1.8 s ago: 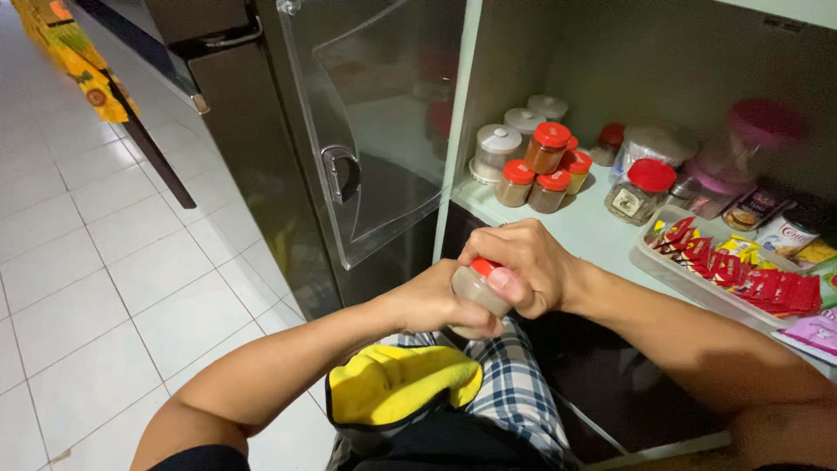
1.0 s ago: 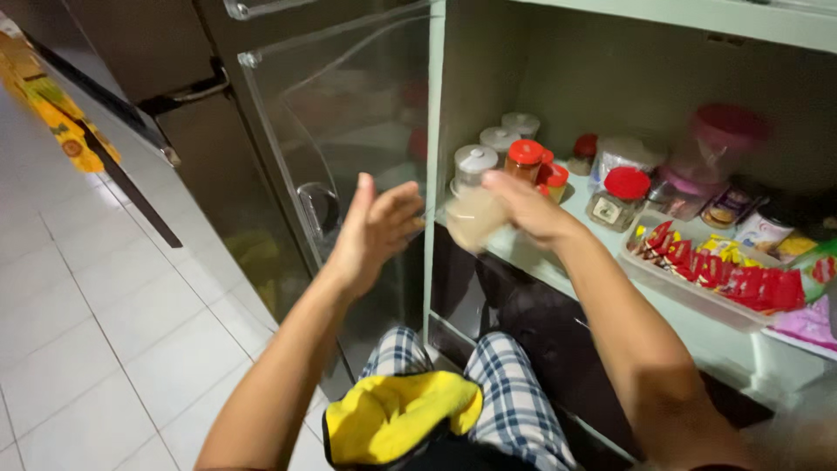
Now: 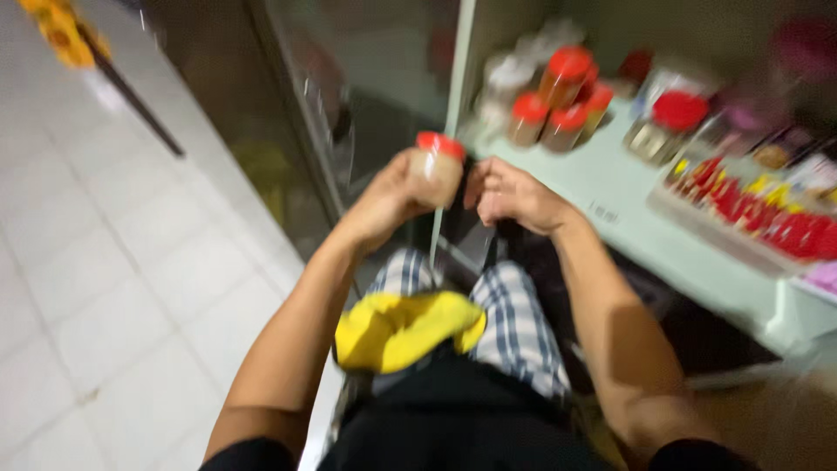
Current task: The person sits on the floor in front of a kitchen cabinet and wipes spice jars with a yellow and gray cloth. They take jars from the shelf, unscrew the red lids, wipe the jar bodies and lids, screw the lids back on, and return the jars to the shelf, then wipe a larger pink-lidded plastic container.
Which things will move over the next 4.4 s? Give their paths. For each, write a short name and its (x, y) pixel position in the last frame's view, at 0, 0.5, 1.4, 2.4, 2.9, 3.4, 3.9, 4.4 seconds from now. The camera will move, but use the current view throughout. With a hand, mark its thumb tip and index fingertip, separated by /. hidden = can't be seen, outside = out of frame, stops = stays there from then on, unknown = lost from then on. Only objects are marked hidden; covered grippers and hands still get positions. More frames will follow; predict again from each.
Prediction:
red-lidded jar of beige powder: (435, 170) (408, 194) (395, 194) (405, 185) (387, 191) (402, 168) (442, 177) (460, 200)
yellow and gray cloth: (405, 331) (392, 324) (457, 267) (457, 235) (433, 185) (434, 203) (455, 233) (495, 244)
left hand: (430, 181)/(434, 157) (395, 192)/(411, 182) (357, 181)/(398, 174) (370, 164)/(409, 157) (388, 175)/(413, 162) (374, 156)/(408, 139) (453, 189)/(419, 136) (477, 231)/(454, 164)
right hand: (482, 203)/(467, 184) (423, 357)/(408, 324) (475, 224)/(453, 226) (444, 186)/(440, 180) (425, 221)/(420, 196) (429, 189)/(432, 145) (478, 157)/(451, 165) (487, 176)/(459, 165)

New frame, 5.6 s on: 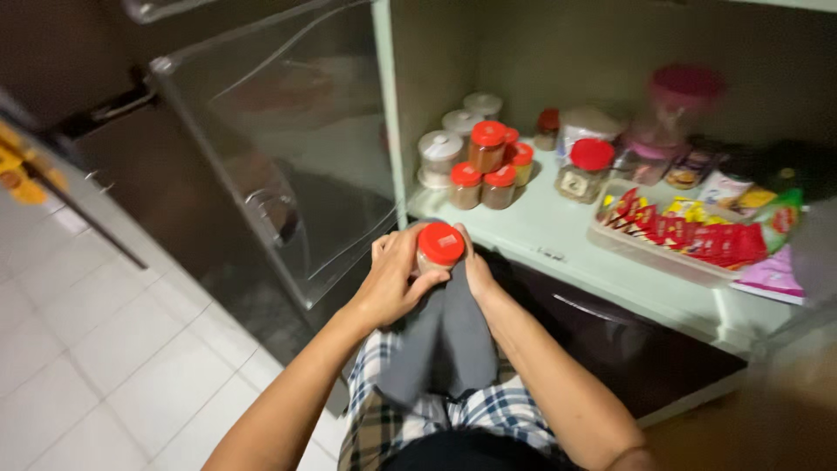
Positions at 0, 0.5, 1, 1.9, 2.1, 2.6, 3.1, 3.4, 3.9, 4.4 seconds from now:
red-lidded jar of beige powder: (438, 250) (455, 180) (485, 197) (510, 110) (500, 117) stops
red-lidded jar of coarse brown spice: (547, 128) (547, 128) (547, 128) hidden hidden hidden (540, 73) (491, 213) (425, 289) (394, 308)
yellow and gray cloth: (445, 327) (500, 288) (496, 277) (486, 257) (485, 248) (472, 216) (450, 255) (410, 301) (372, 273) (426, 376)
left hand: (448, 278)/(432, 225) (467, 192)/(449, 155) (501, 242)/(458, 164) (482, 229)/(470, 183) (480, 221)/(468, 173) (471, 216)/(465, 154) (451, 229)/(449, 205) (413, 253)/(395, 251) (433, 341)/(418, 264) (370, 360)/(418, 302)
right hand: (463, 229)/(433, 245) (498, 213)/(509, 196) (488, 201)/(489, 170) (507, 118)/(502, 87) (521, 104)/(512, 76) (534, 94)/(532, 76) (526, 87)/(547, 45) (499, 227)/(492, 173) (428, 313)/(435, 254) (439, 309)/(418, 297)

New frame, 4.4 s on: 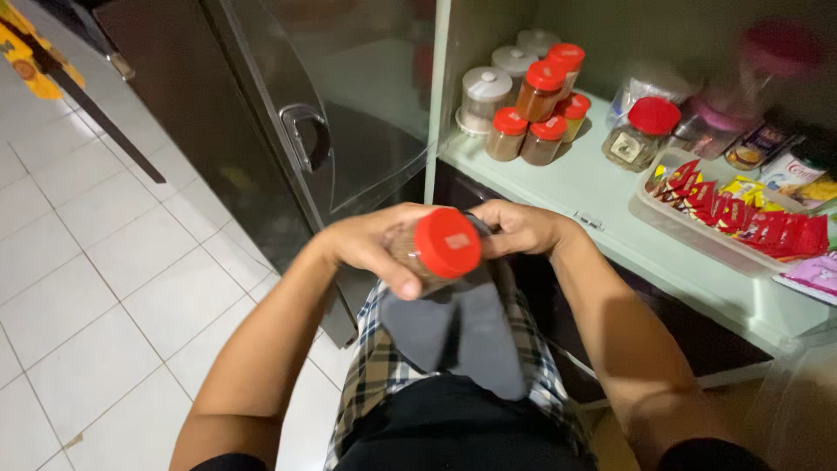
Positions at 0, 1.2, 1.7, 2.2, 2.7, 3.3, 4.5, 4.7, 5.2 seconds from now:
red-lidded jar of coarse brown spice: (432, 249) (431, 228) (428, 233) (433, 217) (443, 211) (408, 198) (455, 243) (457, 254) (459, 212)
yellow and gray cloth: (455, 321) (461, 273) (452, 268) (474, 253) (456, 276) (441, 255) (437, 318) (438, 323) (450, 298)
left hand: (409, 296)/(462, 245) (452, 266)/(431, 195) (440, 257)/(428, 190) (454, 257)/(430, 179) (418, 208)/(442, 177) (404, 190)/(408, 170) (476, 288)/(468, 219) (476, 302)/(476, 229) (456, 231)/(436, 170)
right hand: (478, 255)/(454, 242) (470, 237)/(481, 231) (439, 215)/(448, 200) (540, 188)/(522, 164) (490, 185)/(476, 180) (448, 244)/(448, 221) (494, 214)/(444, 214) (489, 220)/(453, 214) (508, 209)/(473, 200)

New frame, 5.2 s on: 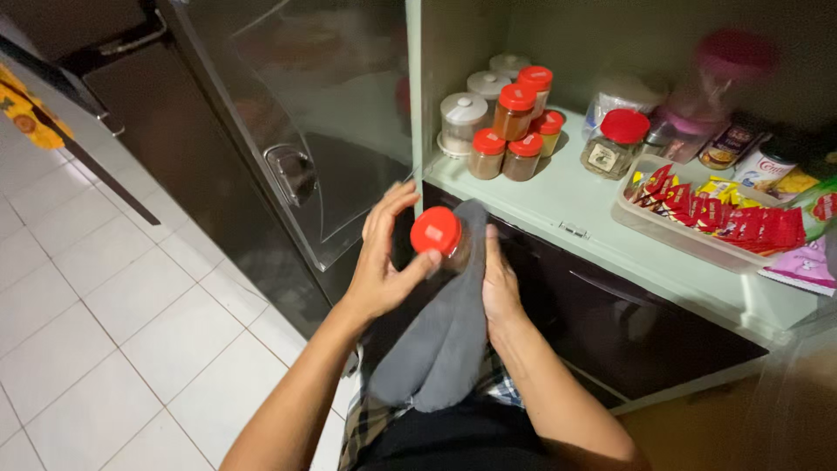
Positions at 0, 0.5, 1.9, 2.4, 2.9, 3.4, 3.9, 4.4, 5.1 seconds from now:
red-lidded jar of coarse brown spice: (442, 238) (410, 237) (420, 260) (435, 262) (420, 257) (428, 285) (429, 242) (428, 264) (434, 224)
yellow and gray cloth: (442, 321) (447, 291) (444, 331) (455, 323) (448, 322) (458, 349) (440, 306) (442, 332) (443, 301)
left hand: (441, 257)/(417, 200) (413, 236)/(410, 220) (441, 300)/(429, 234) (440, 281)/(419, 232) (427, 261)/(415, 225) (432, 308)/(442, 264) (426, 237)/(425, 228) (444, 279)/(445, 230) (419, 229)/(413, 194)
right hand: (491, 230)/(458, 224) (444, 212)/(435, 202) (460, 235)/(433, 230) (452, 276)/(447, 231) (453, 224)/(417, 224) (450, 242)/(427, 257) (435, 272)/(458, 213) (449, 238)/(430, 227) (480, 212)/(461, 196)

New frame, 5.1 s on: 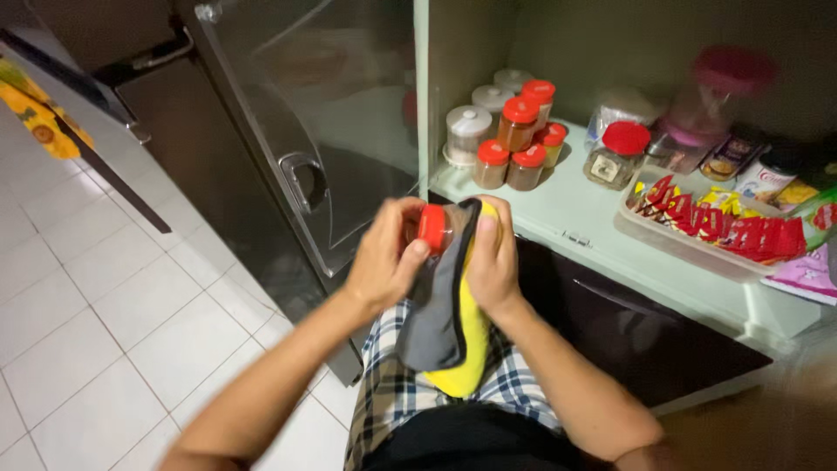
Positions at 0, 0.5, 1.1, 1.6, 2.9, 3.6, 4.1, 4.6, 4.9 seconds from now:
red-lidded jar of coarse brown spice: (441, 229) (430, 249) (430, 238) (437, 256) (425, 292) (421, 262) (419, 238) (410, 235) (415, 276)
yellow and gray cloth: (450, 304) (448, 302) (460, 308) (451, 327) (449, 342) (438, 314) (438, 285) (439, 316) (450, 336)
left hand: (427, 233)/(421, 200) (396, 210)/(429, 226) (414, 227)/(420, 231) (454, 276)/(456, 228) (431, 314)/(439, 271) (413, 233)/(424, 259) (398, 215)/(418, 243) (414, 227)/(405, 222) (421, 295)/(417, 260)
right hand: (484, 218)/(466, 203) (472, 252)/(464, 215) (431, 274)/(443, 219) (470, 218)/(442, 232) (435, 253)/(417, 284) (416, 277)/(422, 250) (417, 270)/(440, 234) (435, 219)/(425, 223) (426, 241)/(407, 277)

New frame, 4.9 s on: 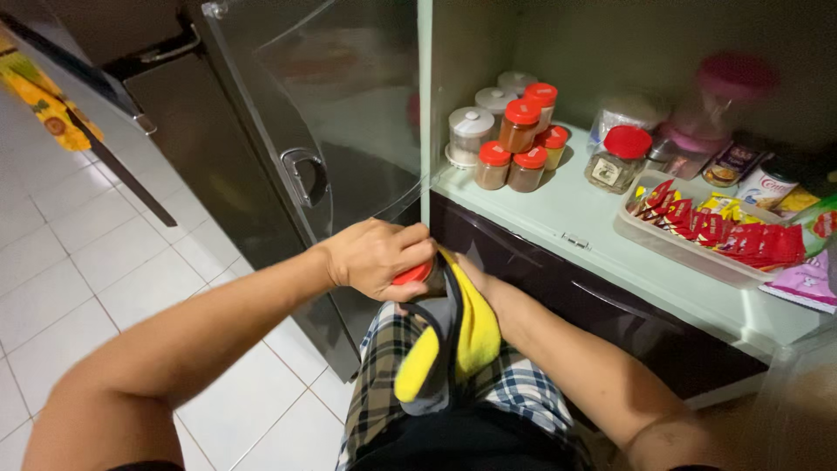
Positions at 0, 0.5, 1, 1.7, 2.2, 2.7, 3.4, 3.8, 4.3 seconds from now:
red-lidded jar of coarse brown spice: (417, 273) (416, 237) (421, 255) (390, 231) (396, 259) (425, 274) (459, 182) (455, 225) (462, 220)
yellow and gray cloth: (450, 334) (420, 314) (426, 315) (407, 339) (378, 385) (394, 359) (394, 359) (394, 359) (402, 367)
left hand: (422, 292)/(419, 257) (392, 219)/(405, 223) (401, 243)/(416, 223) (362, 195)/(375, 216) (364, 210)/(380, 235) (406, 234)/(408, 236) (400, 248)/(421, 276) (394, 243)/(415, 268) (412, 351)/(382, 339)
right hand: (429, 239)/(409, 275) (442, 243)/(446, 215) (420, 287)/(422, 219) (396, 250)/(395, 229) (396, 367)/(402, 334) (420, 297)/(420, 241) (445, 214)/(458, 156) (460, 246)/(451, 196) (468, 235)/(469, 189)

